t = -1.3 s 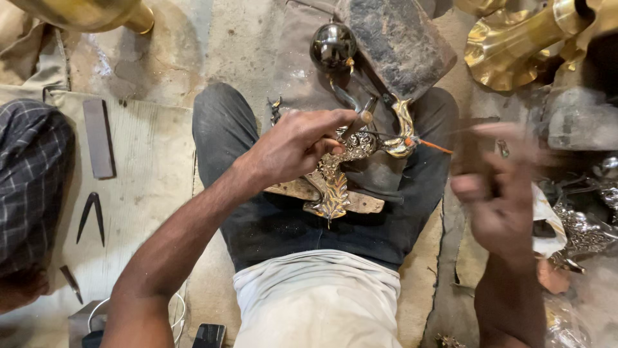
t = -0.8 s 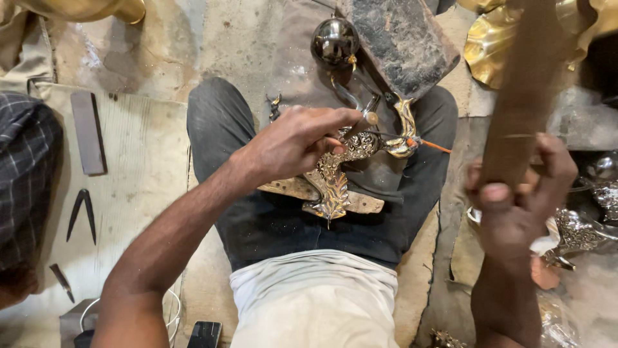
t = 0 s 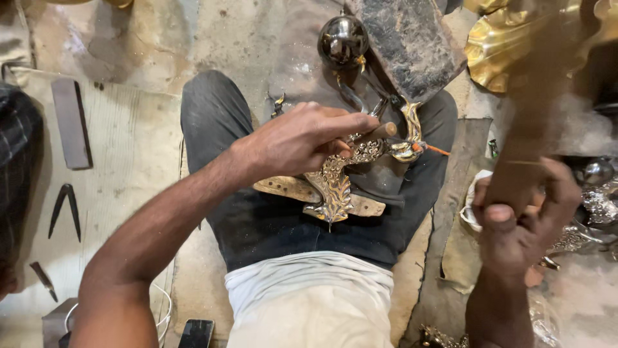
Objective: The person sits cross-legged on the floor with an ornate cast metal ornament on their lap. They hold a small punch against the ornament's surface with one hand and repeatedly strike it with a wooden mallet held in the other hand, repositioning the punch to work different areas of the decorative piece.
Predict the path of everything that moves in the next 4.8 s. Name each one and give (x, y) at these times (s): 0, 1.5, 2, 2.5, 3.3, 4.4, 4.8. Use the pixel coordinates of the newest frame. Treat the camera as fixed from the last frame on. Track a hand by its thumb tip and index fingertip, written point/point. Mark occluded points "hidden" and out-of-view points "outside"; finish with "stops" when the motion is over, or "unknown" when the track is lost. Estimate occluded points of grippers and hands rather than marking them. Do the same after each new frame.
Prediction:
wooden mallet stick: (529, 121) (418, 148) (430, 96) (395, 95) (386, 106) (371, 113) (422, 81)
small brown punch: (377, 133) hidden (364, 118) (349, 121) (339, 123) (333, 127) (339, 121)
left hand: (344, 146)/(377, 121) (329, 148)/(382, 132) (336, 136)/(365, 106) (322, 136)/(350, 111) (315, 136)/(344, 113) (317, 138)/(335, 122) (322, 143)/(340, 112)
right hand: (487, 206)/(529, 167) (460, 222)/(489, 184) (469, 174)/(506, 133) (451, 164)/(473, 112) (446, 167)/(456, 114) (436, 178)/(447, 130) (450, 168)/(481, 112)

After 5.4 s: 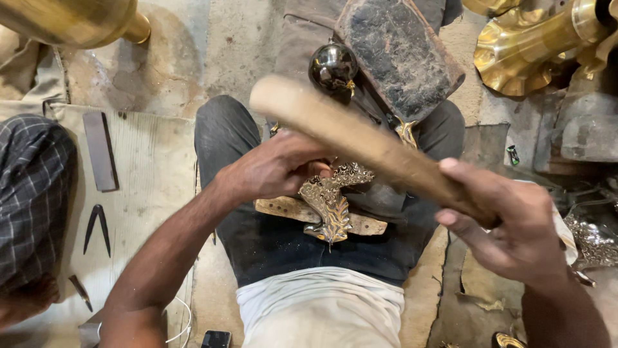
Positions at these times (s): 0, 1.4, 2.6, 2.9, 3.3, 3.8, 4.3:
wooden mallet stick: (375, 150) (425, 84) (379, 107) (392, 106) (498, 74) (435, 82) (389, 109)
left hand: (325, 172)/(340, 157) (328, 154)/(339, 123) (330, 158)/(336, 125) (331, 160)/(340, 124) (334, 159)/(345, 127) (331, 157)/(342, 126) (330, 158)/(340, 122)
right hand: (444, 223)/(458, 171) (442, 148)/(448, 97) (450, 164)/(462, 112) (443, 164)/(453, 110) (480, 158)/(502, 103) (471, 159)/(486, 112) (448, 174)/(463, 125)

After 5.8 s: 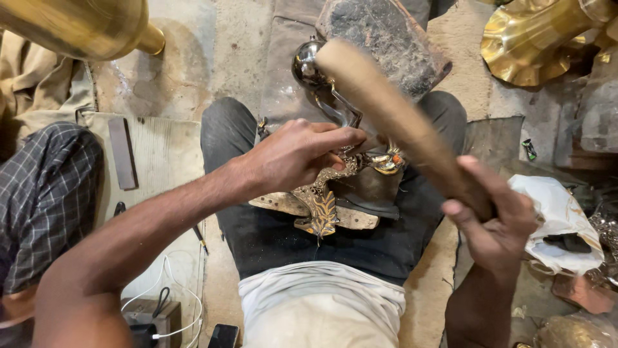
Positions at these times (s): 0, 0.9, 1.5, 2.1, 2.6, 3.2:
wooden mallet stick: (408, 128) (489, 133) (412, 148) (488, 113) (419, 142) (535, 119)
small brown punch: (361, 146) (370, 146) (366, 146) (374, 146) (371, 149) (382, 152)
left hand: (344, 163)/(365, 135) (341, 162)/(365, 137) (343, 158)/(373, 133) (344, 161)/(374, 136) (346, 161)/(378, 140) (350, 169)/(378, 143)
right hand: (441, 195)/(469, 159) (454, 218)/(495, 179) (443, 220)/(479, 180) (449, 219)/(480, 183) (447, 221)/(484, 185) (459, 220)/(496, 180)

